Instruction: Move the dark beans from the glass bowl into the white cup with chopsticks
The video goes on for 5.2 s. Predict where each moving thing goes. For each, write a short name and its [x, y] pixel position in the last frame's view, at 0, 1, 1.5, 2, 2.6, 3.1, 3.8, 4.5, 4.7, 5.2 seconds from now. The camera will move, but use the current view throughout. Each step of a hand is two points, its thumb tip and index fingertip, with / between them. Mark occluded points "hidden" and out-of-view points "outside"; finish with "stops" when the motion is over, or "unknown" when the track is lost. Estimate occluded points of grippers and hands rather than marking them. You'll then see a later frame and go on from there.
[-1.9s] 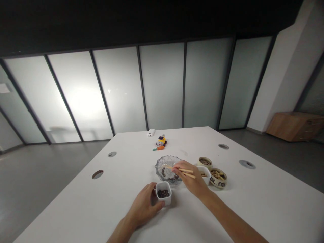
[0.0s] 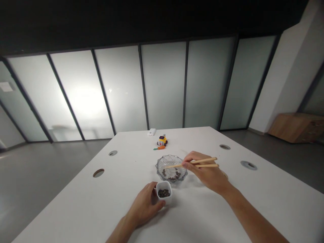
right hand: [181, 161]/[183, 167] [184, 160]/[183, 167] [181, 163]/[180, 168] [182, 162]/[181, 169] [181, 163]/[180, 169] [184, 157]/[183, 164] [184, 159]/[184, 167] [183, 162]/[183, 169] [183, 162]/[183, 169] [186, 157]/[186, 164]

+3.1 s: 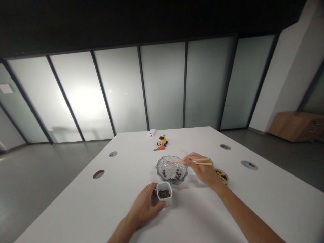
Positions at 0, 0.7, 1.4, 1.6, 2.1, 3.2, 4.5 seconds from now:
right hand: [184, 158]/[183, 165] [184, 159]/[185, 168] [184, 163]/[184, 169] [184, 162]/[183, 169] [186, 158]/[187, 165] [182, 163]/[183, 170] [180, 161]/[181, 171]

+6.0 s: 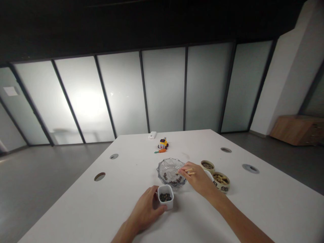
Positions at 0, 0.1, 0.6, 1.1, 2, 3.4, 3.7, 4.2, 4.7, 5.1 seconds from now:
pair of wooden chopsticks: [185, 172] [185, 172] [193, 168] [187, 171] [187, 173] [187, 171] [187, 171] [190, 168] [190, 171] [185, 173]
right hand: [179, 168]/[179, 177] [179, 168]/[178, 176] [185, 162]/[184, 171] [181, 170]/[181, 176] [179, 171]/[181, 177] [180, 169]/[182, 175] [181, 169]/[183, 176] [183, 163]/[183, 171] [180, 166]/[180, 174] [178, 169]/[181, 177]

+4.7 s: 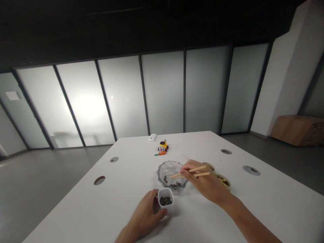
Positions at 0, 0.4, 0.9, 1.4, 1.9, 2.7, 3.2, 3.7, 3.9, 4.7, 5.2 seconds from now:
right hand: [180, 168]/[179, 177] [178, 171]/[181, 180] [177, 174]/[181, 182] [177, 175]/[181, 183] [180, 167]/[180, 176] [179, 173]/[181, 180] [180, 173]/[182, 179] [181, 171]/[182, 177] [181, 170]/[182, 177] [179, 171]/[181, 180] [181, 168]/[181, 177]

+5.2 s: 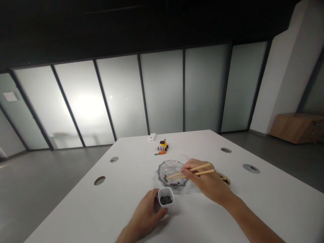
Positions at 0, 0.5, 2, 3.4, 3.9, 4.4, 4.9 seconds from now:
pair of wooden chopsticks: [190, 173] [189, 173] [186, 176] [181, 180] stops
right hand: [181, 168]/[181, 176] [182, 170]/[182, 177] [178, 168]/[178, 179] [175, 176]/[176, 185] stops

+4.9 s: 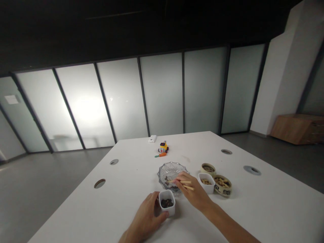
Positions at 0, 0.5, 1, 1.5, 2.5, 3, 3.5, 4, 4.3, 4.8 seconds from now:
pair of wooden chopsticks: [181, 184] [181, 184] [191, 178] [183, 179] [189, 177] [183, 181] [182, 182] stops
right hand: [174, 179]/[175, 189] [174, 179]/[174, 189] [183, 169]/[184, 178] [176, 176]/[178, 184] [181, 172]/[182, 179] [175, 176]/[176, 185] [175, 176]/[176, 186] [173, 178]/[175, 189] [174, 177]/[175, 187] [173, 179]/[173, 189]

